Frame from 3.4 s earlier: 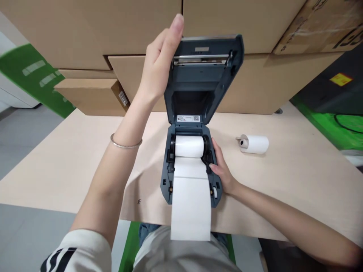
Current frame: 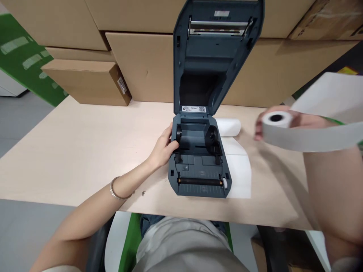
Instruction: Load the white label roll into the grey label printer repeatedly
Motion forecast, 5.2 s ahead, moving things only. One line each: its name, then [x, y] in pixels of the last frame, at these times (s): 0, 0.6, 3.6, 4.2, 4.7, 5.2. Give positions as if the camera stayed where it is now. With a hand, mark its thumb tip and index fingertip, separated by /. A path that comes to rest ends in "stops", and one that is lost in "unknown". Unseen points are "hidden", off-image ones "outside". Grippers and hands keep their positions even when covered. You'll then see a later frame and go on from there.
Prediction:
grey label printer: [197, 122] [196, 122] [205, 149] [202, 151] [203, 152] [209, 146]
left hand: [178, 144]/[184, 122] [178, 144]/[184, 122] [190, 208]/[202, 215] [192, 189]/[202, 184] [201, 198]/[213, 165] [167, 234]/[177, 191]

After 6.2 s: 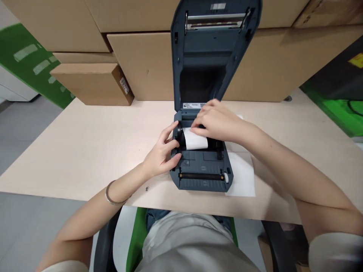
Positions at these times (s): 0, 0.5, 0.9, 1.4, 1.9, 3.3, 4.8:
wide white label roll: [232, 123] [232, 123] [232, 123] [232, 123] [229, 128] [197, 134] [197, 134]
small white paper roll: [196, 138] [199, 139] [287, 93] [257, 134] stops
left hand: [181, 155]/[178, 152] [180, 155]/[179, 152] [180, 155]/[179, 152] [180, 155]/[180, 151] [180, 154]/[179, 152] [180, 155]/[180, 153] [158, 138]/[165, 123]
right hand: [190, 127]/[195, 129] [196, 142]/[198, 141] [268, 106]/[273, 96] [249, 125]/[244, 118] [233, 138]/[222, 123] [191, 189]/[187, 161] [290, 24]/[226, 53]

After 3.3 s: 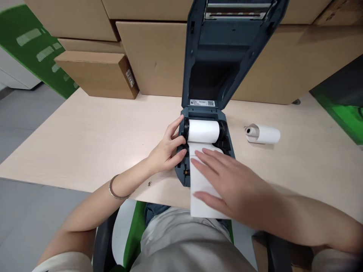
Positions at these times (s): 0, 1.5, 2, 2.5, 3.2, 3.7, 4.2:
grey label printer: [204, 116] [210, 116] [212, 140] [208, 144] stops
left hand: [186, 152]/[185, 150] [164, 133]/[171, 119] unknown
right hand: [196, 186]/[193, 158] [325, 14]/[244, 46] [237, 154]/[224, 127] [221, 151]/[212, 134] [225, 152]/[217, 132] [229, 152]/[219, 132] [236, 178]/[216, 155]

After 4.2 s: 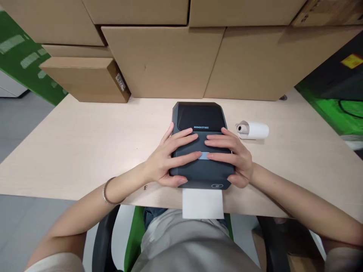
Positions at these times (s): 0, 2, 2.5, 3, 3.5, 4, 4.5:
grey label printer: [201, 146] [196, 115] stops
wide white label roll: [195, 132] [195, 132] [194, 130] [230, 102] [223, 113] [226, 116] [226, 116]
small white paper roll: [253, 131] [253, 131] [253, 131] [253, 131] [253, 131] [252, 129] [234, 107]
right hand: [226, 176]/[206, 155] [224, 167]/[217, 146] [194, 139]/[195, 128] [223, 122]/[229, 99] [220, 125]/[219, 111] [251, 130]/[244, 128] [230, 117]/[228, 109]

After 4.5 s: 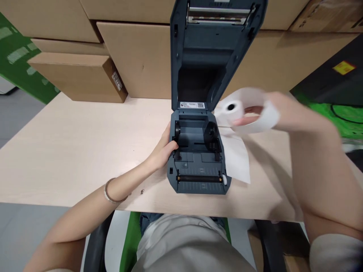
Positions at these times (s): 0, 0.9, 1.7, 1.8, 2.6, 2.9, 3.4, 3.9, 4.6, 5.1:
grey label printer: [195, 119] [195, 119] [195, 118] [195, 118] [194, 117] [197, 121] [208, 135] [200, 147] stops
small white paper roll: [235, 110] [195, 139] stops
left hand: [178, 146]/[182, 118] [180, 147]/[184, 120] [187, 145]/[180, 119] [187, 153]/[184, 120] [195, 197]/[208, 189] [193, 207]/[204, 194] [188, 210]/[191, 215] [196, 185]/[205, 175] [195, 200]/[200, 174] [194, 198]/[206, 173]
right hand: [230, 120]/[228, 112] [211, 196]/[198, 167] [224, 180]/[214, 174] [227, 168]/[223, 154] [241, 115]/[238, 102] unknown

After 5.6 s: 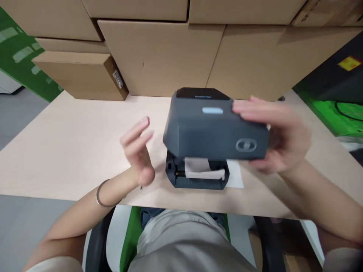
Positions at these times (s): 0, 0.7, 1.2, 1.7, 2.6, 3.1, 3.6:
grey label printer: [204, 136] [194, 116] stops
wide white label roll: [228, 115] [228, 115] hidden hidden [225, 120] [232, 112] [190, 129]
small white paper roll: [193, 135] [193, 135] [193, 135] [218, 117] [254, 140] stops
left hand: [155, 179]/[155, 145] [179, 141]/[170, 111] [174, 139]/[175, 112] stops
right hand: [242, 167]/[239, 114] outside/[245, 19] [193, 103]/[191, 105] [210, 125]/[211, 117] [221, 128]/[213, 109] [231, 129]/[215, 104] [190, 139]/[183, 123]

